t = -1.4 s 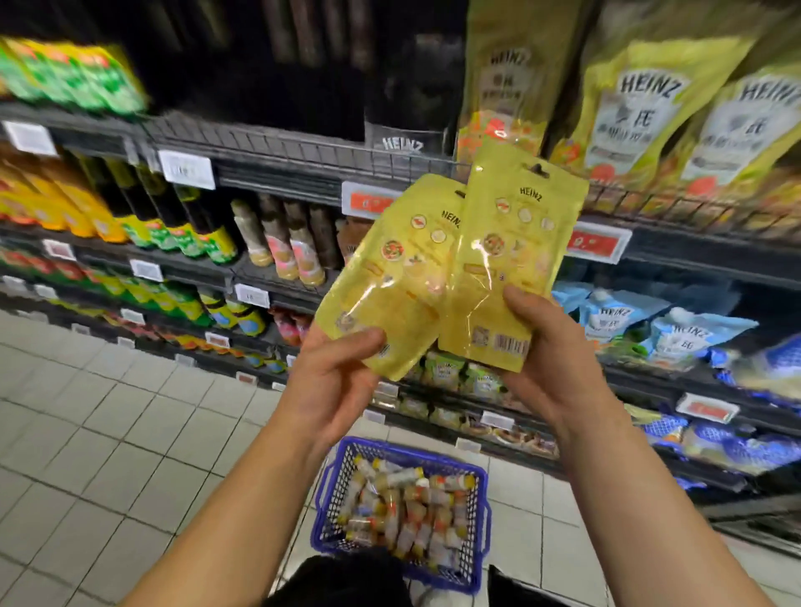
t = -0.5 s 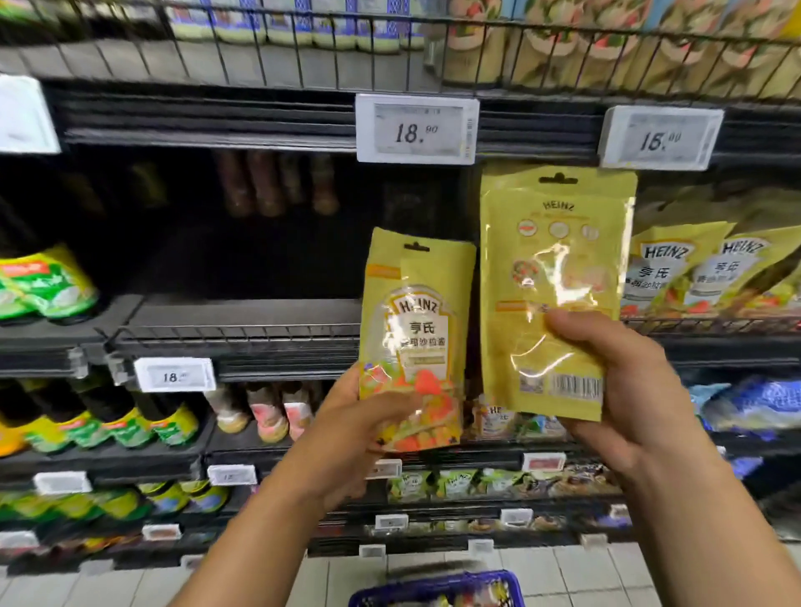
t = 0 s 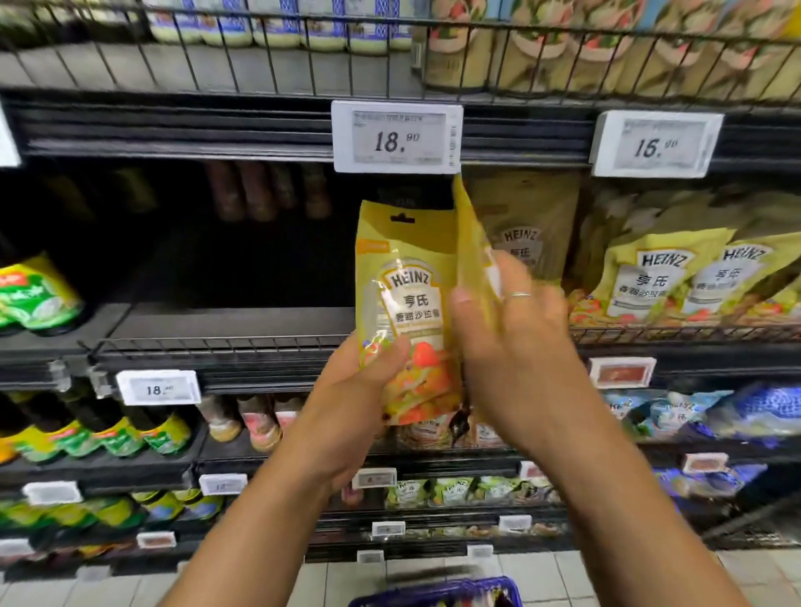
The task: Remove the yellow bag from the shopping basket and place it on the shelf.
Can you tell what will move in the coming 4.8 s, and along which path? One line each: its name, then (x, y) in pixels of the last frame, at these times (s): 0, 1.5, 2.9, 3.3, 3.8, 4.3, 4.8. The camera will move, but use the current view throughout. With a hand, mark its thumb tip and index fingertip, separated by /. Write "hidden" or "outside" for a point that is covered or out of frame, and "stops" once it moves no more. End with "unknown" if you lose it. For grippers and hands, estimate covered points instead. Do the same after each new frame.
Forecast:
yellow Heinz pouch: (408, 313) (344, 220) (333, 229) (441, 233) (429, 252) (440, 260) (439, 256)
yellow Heinz pouch: (476, 257) (435, 256) (432, 241) (433, 224) (433, 201) (434, 178) (434, 178)
left hand: (410, 336)/(423, 318) (346, 196)/(340, 186) (316, 236)/(321, 211) (418, 203)/(415, 192) (387, 244)/(399, 237) (405, 259)/(397, 231) (441, 279)/(404, 258)
right hand: (452, 291)/(466, 253) (438, 261)/(476, 268) (475, 236)/(488, 245) (460, 254)/(477, 246) (465, 270)/(483, 279) (496, 262)/(514, 263) (521, 311)/(525, 301)

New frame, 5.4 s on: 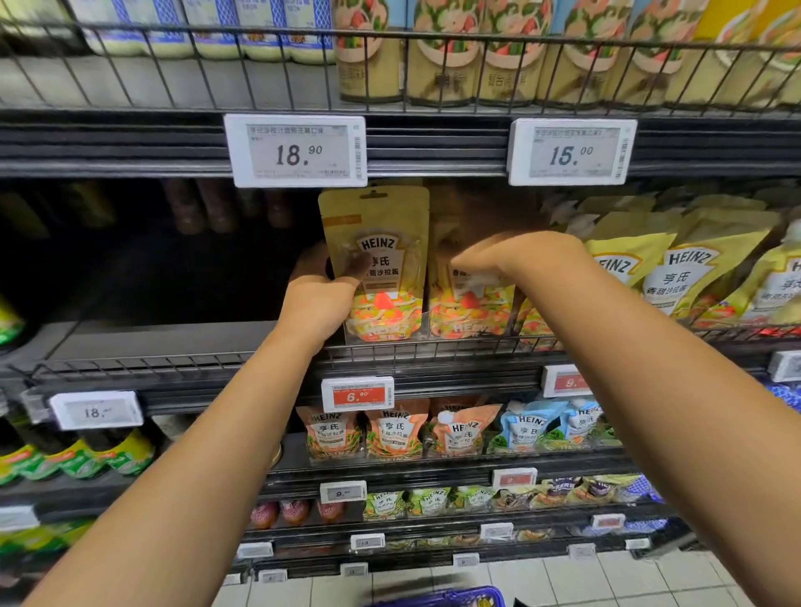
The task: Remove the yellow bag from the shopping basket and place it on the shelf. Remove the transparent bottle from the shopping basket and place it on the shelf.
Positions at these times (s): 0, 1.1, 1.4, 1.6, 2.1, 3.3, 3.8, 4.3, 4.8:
left hand: (374, 251)/(360, 257) (372, 251)/(351, 223) (365, 309)/(313, 272) (362, 313)/(338, 274) (332, 317)/(319, 287) outside outside outside outside
right hand: (446, 259)/(466, 247) (487, 241)/(522, 259) (460, 317)/(458, 288) (447, 326)/(449, 311) (463, 350)/(463, 327) outside outside outside outside

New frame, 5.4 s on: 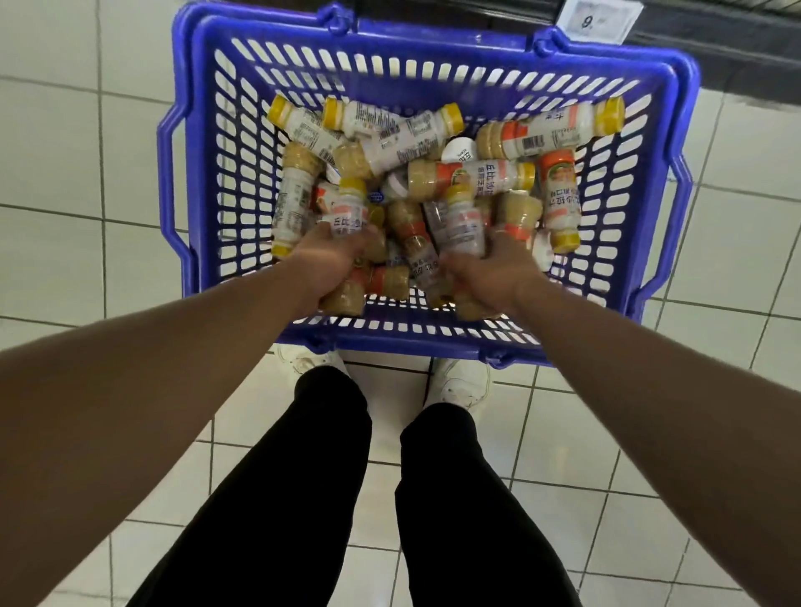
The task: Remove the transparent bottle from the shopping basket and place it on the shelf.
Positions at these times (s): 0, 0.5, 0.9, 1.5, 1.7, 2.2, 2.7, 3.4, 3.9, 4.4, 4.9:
blue shopping basket: (428, 188) (428, 188) (428, 188) (428, 188) (437, 200) (346, 195) (78, 174) (63, 180) stops
yellow-capped clear dressing bottle: (400, 141) (400, 141) (400, 141) (400, 141) (400, 141) (400, 141) (400, 141) (136, 153) outside hidden hidden
yellow-capped clear dressing bottle: (464, 244) (453, 241) (415, 223) (412, 260) (412, 260) (412, 260) (412, 260) (293, 255) (303, 167) hidden hidden
yellow-capped clear dressing bottle: (347, 244) (339, 246) (380, 225) (378, 256) (378, 256) (378, 256) (378, 256) (378, 256) hidden hidden hidden
left hand: (382, 227)/(360, 232) (361, 234)/(347, 230) (417, 199)/(414, 200) (347, 221)/(327, 175) (261, 194)/(195, 103) (139, 186)/(98, 153) outside (93, 174)/(78, 131) outside unknown
right hand: (439, 252)/(462, 248) (428, 270)/(454, 225) (388, 238)/(382, 220) (557, 206)/(592, 177) (600, 240)/(664, 211) (532, 239)/(567, 217) (283, 226)/(316, 215) (96, 234)/(152, 217) outside unknown

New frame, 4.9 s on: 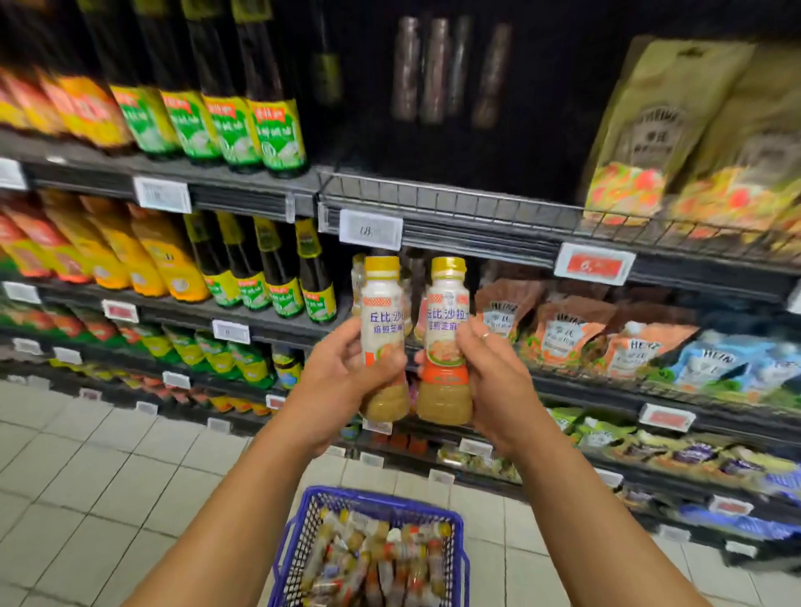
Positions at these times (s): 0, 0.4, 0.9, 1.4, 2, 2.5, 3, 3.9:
yellow-capped clear dressing bottle: (383, 338) (346, 250) (404, 91) (449, 105) (462, 97) (469, 84) (466, 76) (415, 42)
yellow-capped clear dressing bottle: (446, 340) (439, 284) (501, 144) (503, 122) (504, 106) (501, 88) (498, 83) (445, 43)
left hand: (405, 350)/(402, 324) (350, 258)/(350, 228) (414, 103)/(406, 89) (461, 127)/(452, 98) (466, 126)/(459, 91) (465, 115)/(461, 92) (466, 113)/(457, 98) (377, 137)/(385, 125)
right hand: (455, 326)/(429, 320) (403, 232)/(391, 239) (492, 98)/(476, 114) (495, 103)/(496, 100) (494, 101)/(507, 85) (495, 85)/(498, 78) (491, 111)/(522, 94) (486, 173)/(490, 164)

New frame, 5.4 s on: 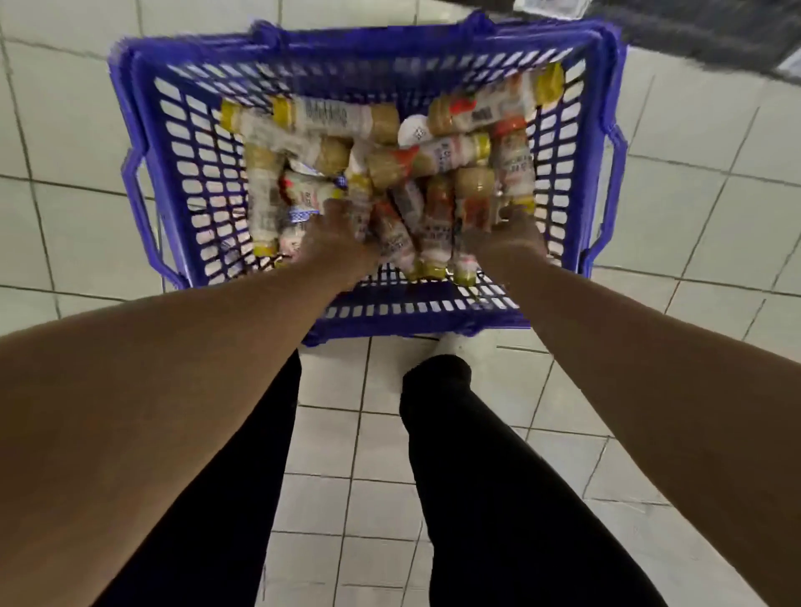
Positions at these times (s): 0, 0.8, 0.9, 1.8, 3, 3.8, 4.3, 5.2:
yellow-capped clear dressing bottle: (358, 213) (269, 265) (252, 280) hidden hidden hidden hidden hidden
yellow-capped clear dressing bottle: (473, 223) (488, 241) (520, 247) hidden hidden hidden hidden hidden
left hand: (379, 250)/(337, 224) (291, 290)/(273, 263) (283, 306)/(266, 273) unknown
right hand: (467, 221)/(483, 218) (521, 240)/(534, 236) (546, 259)/(541, 253) unknown

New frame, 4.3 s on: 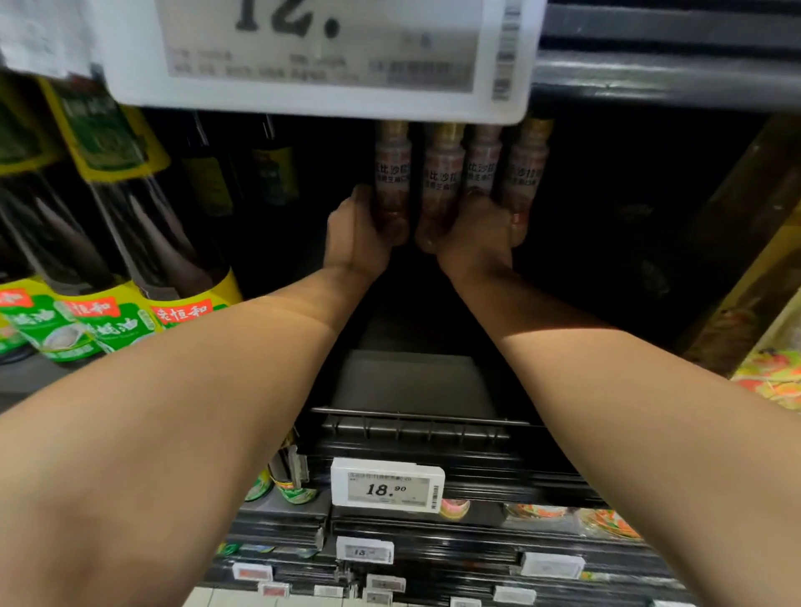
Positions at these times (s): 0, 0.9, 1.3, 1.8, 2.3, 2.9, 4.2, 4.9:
left hand: (401, 218)/(378, 199) (382, 236)/(375, 233) (379, 294)/(380, 283) (324, 543)/(318, 521) outside outside outside outside
right hand: (437, 215)/(452, 213) (490, 268)/(491, 233) (572, 323)/(598, 307) outside/(731, 595) outside outside outside outside

